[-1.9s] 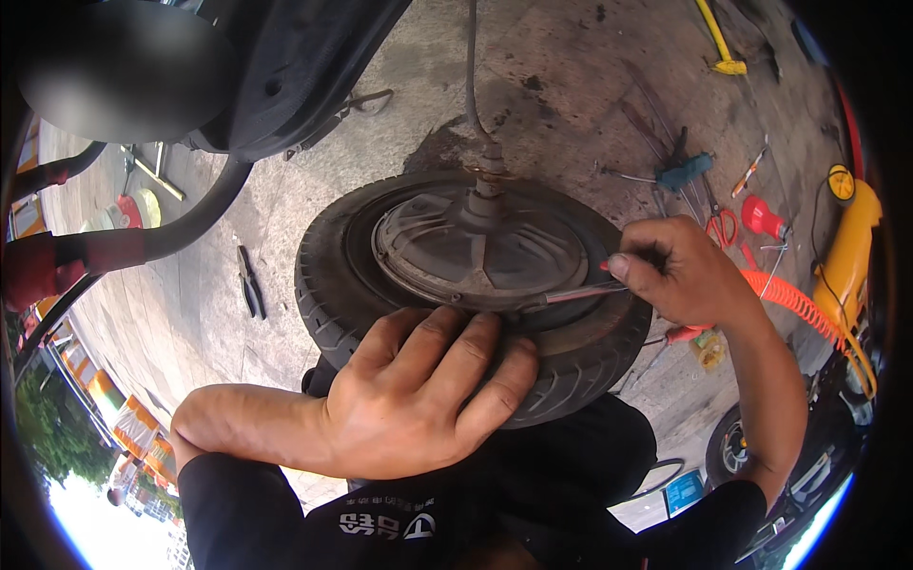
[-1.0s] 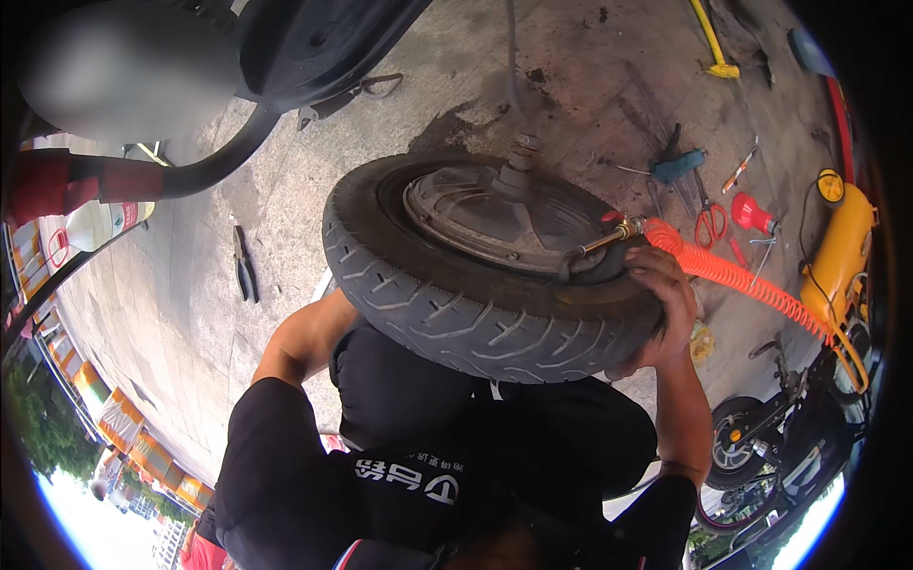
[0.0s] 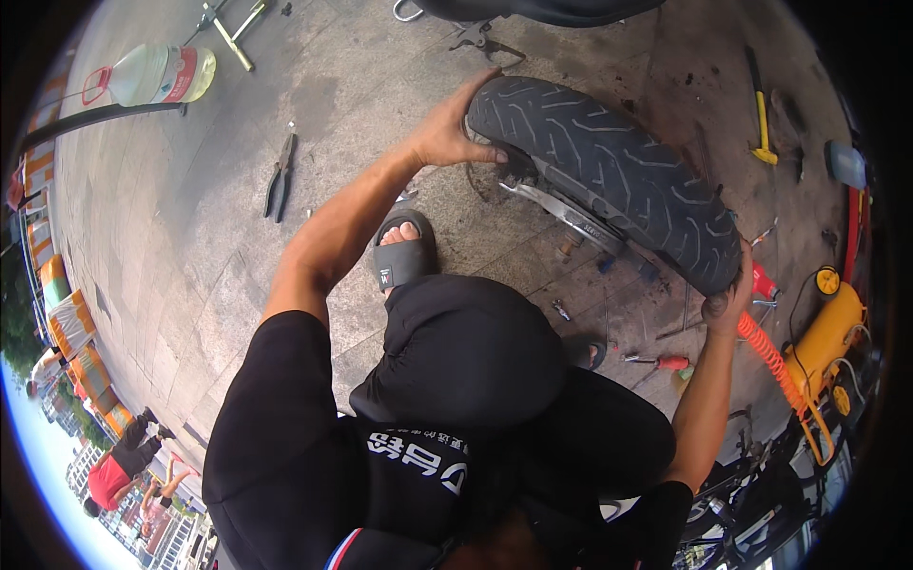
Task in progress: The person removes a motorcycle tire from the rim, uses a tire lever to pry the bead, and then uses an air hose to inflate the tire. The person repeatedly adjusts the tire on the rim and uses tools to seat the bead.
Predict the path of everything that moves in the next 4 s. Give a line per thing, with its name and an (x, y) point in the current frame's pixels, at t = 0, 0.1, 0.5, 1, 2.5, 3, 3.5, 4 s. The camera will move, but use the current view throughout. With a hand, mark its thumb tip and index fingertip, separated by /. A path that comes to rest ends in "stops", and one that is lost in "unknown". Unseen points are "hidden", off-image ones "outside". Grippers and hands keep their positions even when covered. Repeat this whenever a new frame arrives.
black tire on hub motor wheel: (606, 182) (615, 180) (619, 177) (620, 170) (626, 159) (628, 160) (637, 176) (656, 199)
orange coiled air hose: (767, 353) (769, 356) (760, 341) (775, 321) (805, 333) (809, 319) (813, 305) (814, 274)
left hand: (508, 159)/(494, 66) (517, 150)/(510, 67) (504, 116)/(518, 62) (465, 61)/(489, 62) (505, 77)/(506, 52) (529, 48)/(554, 75) (578, 90)/(575, 118) (599, 123)/(583, 142)
right hand: (716, 302)/(725, 229) (713, 297)/(731, 229) (734, 311)/(743, 246) (741, 298)/(735, 242) (726, 186)/(724, 170) (728, 183)/(725, 159) (700, 175)/(708, 172) (706, 226)/(718, 211)

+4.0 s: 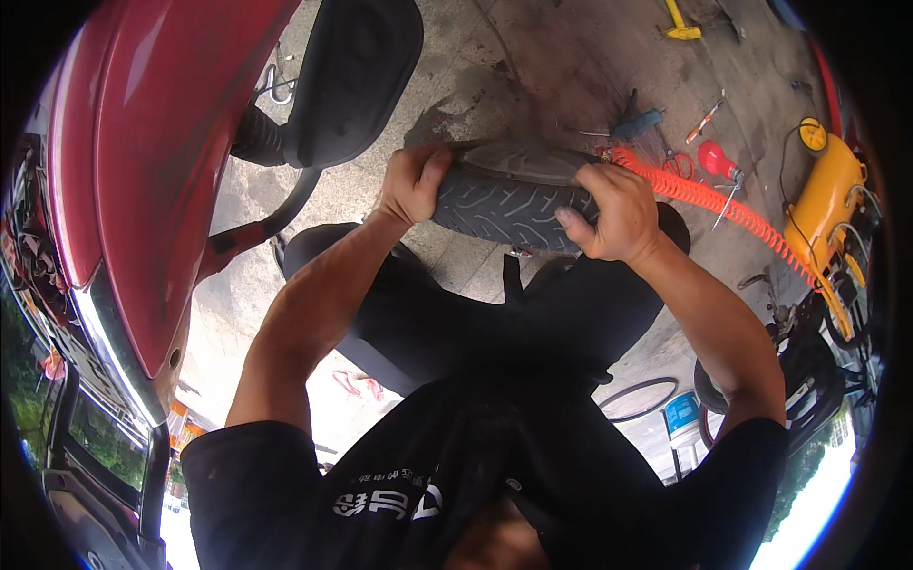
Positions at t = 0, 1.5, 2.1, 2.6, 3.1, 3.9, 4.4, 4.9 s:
black tire on hub motor wheel: (514, 197) (529, 194) (537, 195) (522, 200) (519, 214) (522, 217) (517, 208) (509, 227)
metal air nozzle with red lever: (599, 154) (610, 161) (612, 164) (603, 172) (590, 177) (593, 186) (587, 188) (577, 204)
orange coiled air hose: (720, 204) (729, 187) (737, 199) (737, 212) (731, 202) (736, 219) (737, 215) (730, 212)
left hand: (447, 153)/(450, 160) (452, 185)/(459, 183) (471, 194)/(470, 188) (420, 188)/(412, 193) (412, 200)/(414, 192) (400, 198)/(396, 207) (402, 229)/(431, 241) (406, 251)/(427, 255)
right hand: (557, 211)/(579, 181) (548, 234)/(579, 213) (532, 240)/(564, 219) (505, 248)/(534, 231) (632, 174)/(627, 177) (633, 189)/(618, 182) (496, 255)/(523, 238) (568, 188)/(596, 182)

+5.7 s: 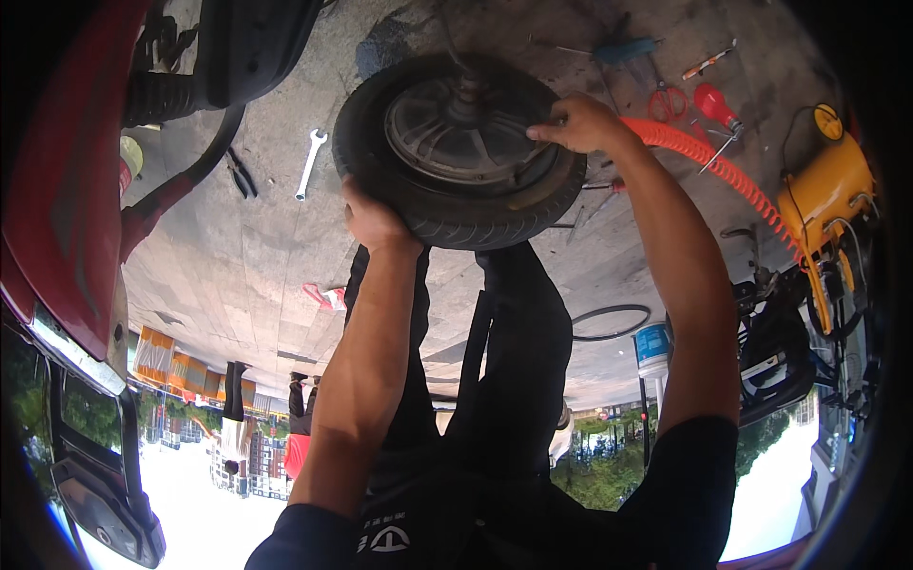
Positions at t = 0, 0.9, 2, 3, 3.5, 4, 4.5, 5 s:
black tire on hub motor wheel: (461, 151) (459, 151) (427, 133) (483, 143) (516, 148) (507, 153) (478, 153) (472, 158)
metal air nozzle with red lever: (539, 147) (537, 136) (534, 130) (536, 129) (541, 132) (537, 135) (512, 133) (513, 117)
orange coiled air hose: (720, 165) (720, 167) (722, 176) (740, 189) (752, 181) (717, 190) stops
left hand: (340, 175)/(368, 169) (336, 173)/(365, 164) (308, 126)/(289, 97) (519, 148)/(502, 138) (509, 174)/(515, 131) (503, 165)/(507, 127) (451, 159)/(462, 141) (460, 148)/(452, 132)
right hand: (527, 138)/(554, 120) (545, 122)/(546, 96) (585, 154)/(577, 127) (577, 144)/(576, 125) (664, 199)/(669, 190) (576, 144)/(572, 120) (550, 135)/(547, 123) (555, 128)/(548, 113)

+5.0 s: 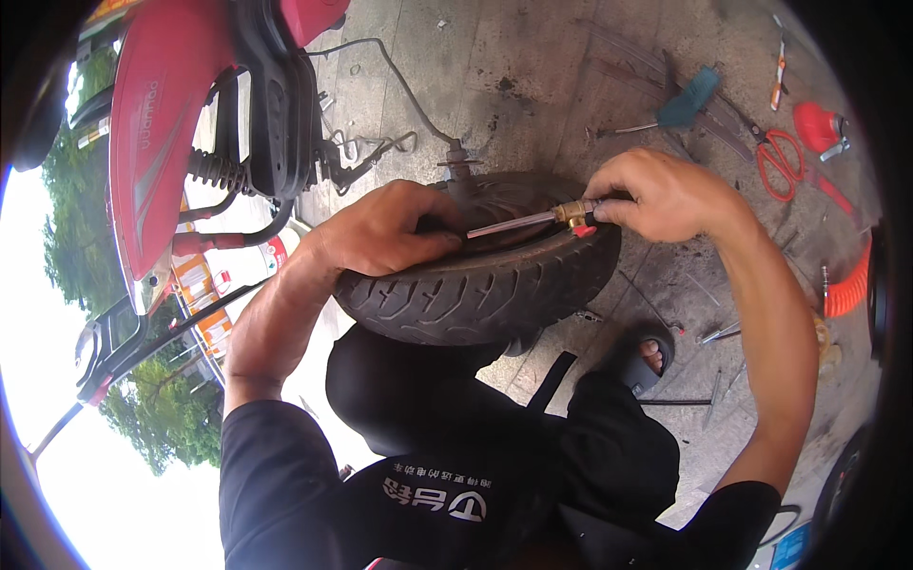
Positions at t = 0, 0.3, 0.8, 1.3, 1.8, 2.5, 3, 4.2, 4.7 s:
metal air nozzle with red lever: (549, 217) (536, 200) (529, 200) (524, 190) (518, 195) (517, 198) (542, 183) (545, 193) (536, 210)
left hand: (451, 244)/(457, 233) (451, 240)/(454, 227) (449, 237)/(454, 225) (439, 239)/(446, 226) (438, 240)/(446, 228) (442, 240)/(445, 230) (505, 213)/(511, 206) (507, 222)/(513, 210) (462, 209)/(473, 198)
right hand: (607, 221)/(600, 205) (591, 205)/(581, 183) (592, 194)/(581, 177) (586, 176)/(577, 159) (558, 180)/(564, 175) (539, 176)/(536, 187) (576, 222)/(549, 187) (566, 162)/(596, 199) (582, 199)/(587, 201)

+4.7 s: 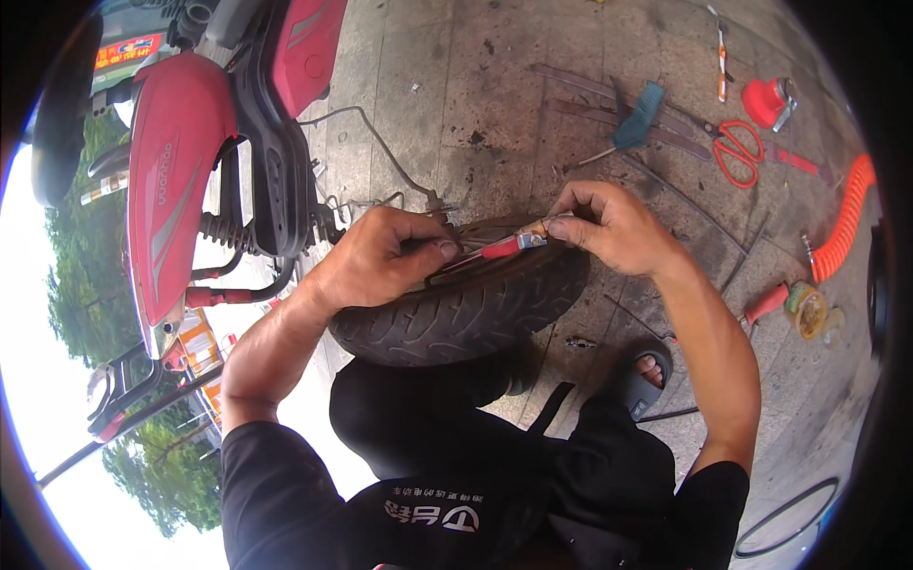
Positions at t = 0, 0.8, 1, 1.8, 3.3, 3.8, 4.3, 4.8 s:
metal air nozzle with red lever: (506, 244) (503, 234) (506, 237) (501, 235) (497, 236) (502, 237) (505, 236) (627, 166)
left hand: (440, 251)/(451, 242) (429, 278)/(436, 269) (429, 279)/(437, 270) (426, 278)/(433, 270) (424, 279)/(428, 272) (423, 278)/(426, 273) (424, 277)/(428, 272) (411, 283)/(413, 256)
right hand: (545, 227)/(551, 229) (547, 211)/(547, 217) (540, 208)/(555, 223) (540, 196)/(548, 223) (537, 206)/(546, 226) (532, 203)/(549, 230) (543, 225)/(539, 209) (648, 192)/(648, 182)

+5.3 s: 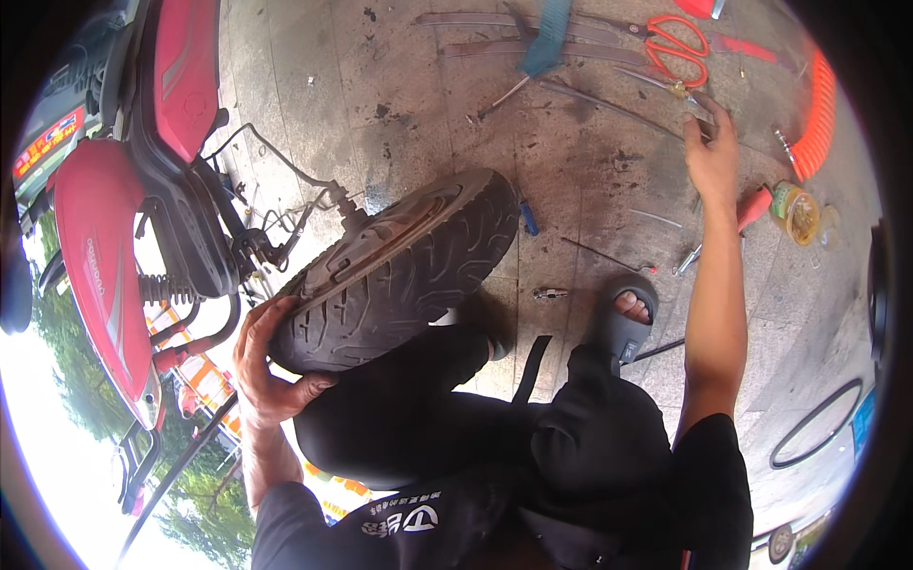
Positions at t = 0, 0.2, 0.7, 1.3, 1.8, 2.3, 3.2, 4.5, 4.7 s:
black tire on hub motor wheel: (392, 271) (373, 246) (347, 194) (325, 208) (338, 220) (355, 211) (304, 234) (297, 226) (298, 228)
metal air nozzle with red lever: (671, 88) (646, 70) stops
left hand: (342, 385)/(280, 295) (299, 338)/(244, 255) (266, 213)/(230, 157) (269, 208)/(243, 160) (280, 221)/(240, 158) (271, 212)/(252, 168) (300, 261)/(267, 198) (288, 257)/(262, 202) (290, 257)/(263, 199)
right hand: (683, 115)/(690, 94) (619, 112)/(619, 89) (564, 130)/(564, 110) (572, 214)/(570, 195) (214, 143)/(256, 86) (221, 94)/(274, 50) (271, 213)/(283, 106) (263, 197)/(272, 108) (252, 199)/(274, 106)

